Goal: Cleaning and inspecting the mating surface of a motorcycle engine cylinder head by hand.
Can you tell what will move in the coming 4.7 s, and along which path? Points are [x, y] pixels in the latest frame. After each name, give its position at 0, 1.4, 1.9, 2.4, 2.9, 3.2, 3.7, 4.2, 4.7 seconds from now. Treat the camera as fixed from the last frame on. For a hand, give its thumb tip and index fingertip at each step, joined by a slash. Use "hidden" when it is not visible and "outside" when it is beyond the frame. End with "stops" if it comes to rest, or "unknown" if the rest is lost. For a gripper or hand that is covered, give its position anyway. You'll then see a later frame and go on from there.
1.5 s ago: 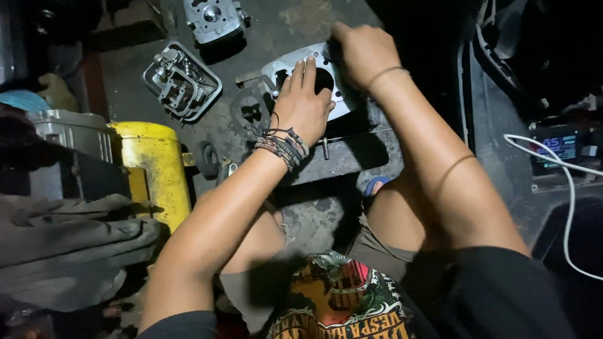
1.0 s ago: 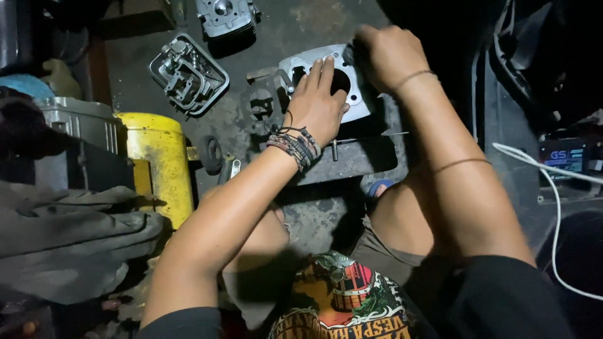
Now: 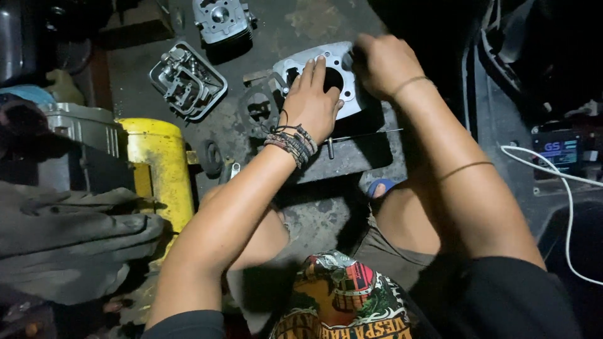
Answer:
dark gray rag: [352, 60] [390, 83] [369, 94] [363, 95] [381, 100] [360, 92] [359, 104] [360, 62] [354, 76]
right hand: [365, 67]/[366, 53] [397, 89]/[402, 76] [371, 96]/[368, 88] [372, 91]/[361, 85] [388, 98]/[382, 83] [372, 95]/[364, 82] [369, 109]/[365, 100] [367, 67]/[367, 57] [362, 82]/[357, 53]

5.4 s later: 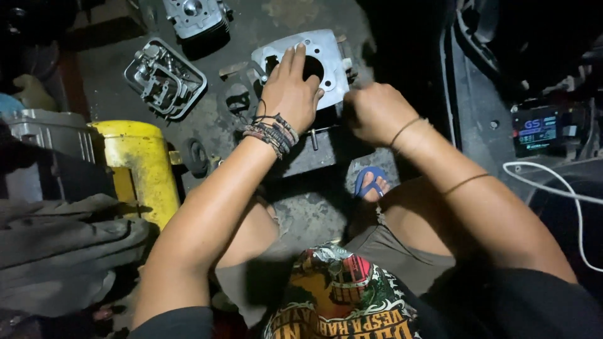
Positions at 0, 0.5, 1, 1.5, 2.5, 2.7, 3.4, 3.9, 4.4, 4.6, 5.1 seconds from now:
dark gray rag: [349, 109] [342, 47] [334, 33] [325, 23] [318, 27] [316, 29] [338, 48] [338, 51] [341, 55] [340, 41] [346, 65]
left hand: [318, 91]/[307, 84] [319, 90]/[310, 85] [321, 91]/[311, 85] [321, 91]/[311, 83] [323, 89]/[312, 84] [323, 91]/[312, 84] [326, 91]/[313, 85] [327, 90]/[314, 85] [331, 91]/[319, 83] [327, 92]/[315, 84] [325, 92]/[314, 84]
right hand: [357, 119]/[351, 102] [345, 46]/[350, 32] [340, 35]/[343, 19] [332, 25]/[330, 11] [324, 31]/[322, 11] [326, 40]/[314, 6] [343, 57]/[344, 41] [350, 62]/[341, 42] [344, 64]/[342, 45] [348, 50]/[347, 33] [350, 73]/[357, 62]

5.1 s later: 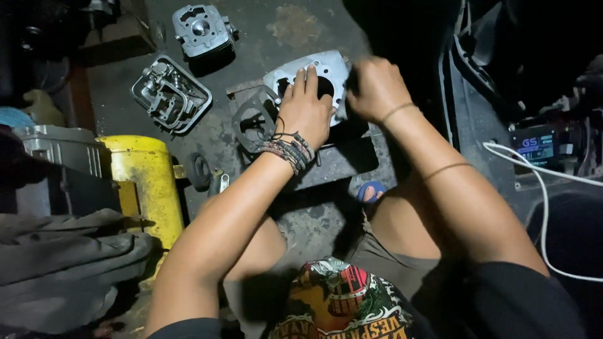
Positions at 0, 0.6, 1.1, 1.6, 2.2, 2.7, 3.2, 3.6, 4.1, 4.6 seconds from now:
silver engine cylinder block: [309, 90] [306, 86] [304, 84] [304, 84] [320, 91] [322, 93] [309, 106] [307, 107] [308, 109] [302, 119]
dark gray rag: [351, 83] [345, 75] [342, 75] [344, 76] [380, 78] [365, 102] [359, 123] [359, 130] [361, 132] [355, 133]
left hand: [331, 109]/[320, 101] [328, 105]/[317, 96] [326, 101]/[314, 94] [326, 101]/[315, 94] [312, 106]/[306, 82] [309, 140]/[307, 67] [276, 146]/[293, 74] [270, 145]/[287, 77] [272, 145]/[284, 79] [255, 139]/[270, 75]
right hand: [355, 91]/[362, 80] [349, 82]/[355, 74] [350, 82]/[351, 69] [348, 83]/[353, 72] [387, 80]/[383, 79] [358, 80]/[367, 91] [345, 99]/[356, 117] [343, 106]/[348, 118] [342, 110]/[347, 124] [335, 136]/[324, 125]

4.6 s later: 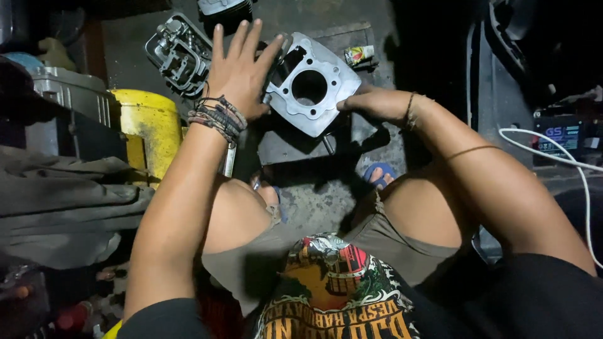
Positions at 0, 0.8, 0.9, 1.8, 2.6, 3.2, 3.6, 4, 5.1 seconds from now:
silver engine cylinder block: [311, 86] [313, 85] [311, 85] [309, 79] [300, 91] [297, 95] [292, 92] [292, 92] [300, 89]
dark gray rag: [366, 105] [357, 84] [350, 80] [358, 90] [372, 84] [336, 94] [331, 76] [323, 67] [350, 39]
gray cylinder gasket: [250, 66] [250, 66] [250, 66] [255, 54] [276, 41] stops
left hand: [261, 105]/[280, 34] [324, 93]/[313, 85] [319, 95]/[314, 91] [335, 119]/[321, 90] [299, 138]/[301, 112] [301, 109]/[298, 112] [305, 95]/[301, 103] [310, 103]/[299, 89] [314, 118]/[306, 73]
right hand: [344, 106]/[334, 96] [367, 86]/[368, 69] [361, 77]/[362, 63] [365, 90]/[364, 76] [387, 87]/[379, 70] [341, 104]/[338, 90] [336, 83]/[338, 71] [330, 78]/[330, 59] [351, 47]/[353, 22]

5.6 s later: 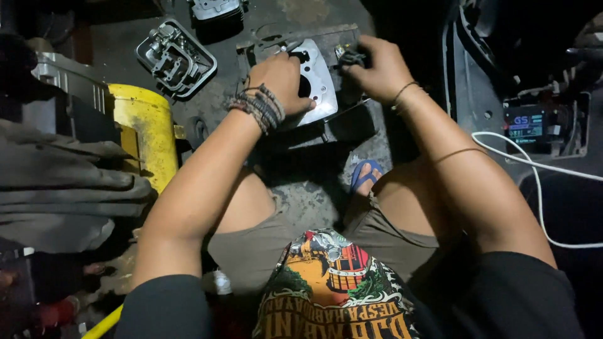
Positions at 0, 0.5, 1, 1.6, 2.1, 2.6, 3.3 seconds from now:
dark gray rag: [351, 59] [340, 75] [322, 74] [322, 66] [323, 59] [331, 59] [341, 81]
left hand: [310, 102]/[289, 70] [307, 104]/[289, 74] [307, 105]/[291, 76] [311, 105]/[292, 75] [313, 103]/[297, 73] [317, 107]/[304, 66] [318, 114]/[306, 73]
right hand: [352, 68]/[351, 54] [348, 87]/[348, 71] [325, 83]/[328, 66] [327, 79]/[330, 63] [328, 73]/[332, 54] [335, 75]/[339, 57] [342, 99]/[346, 79]

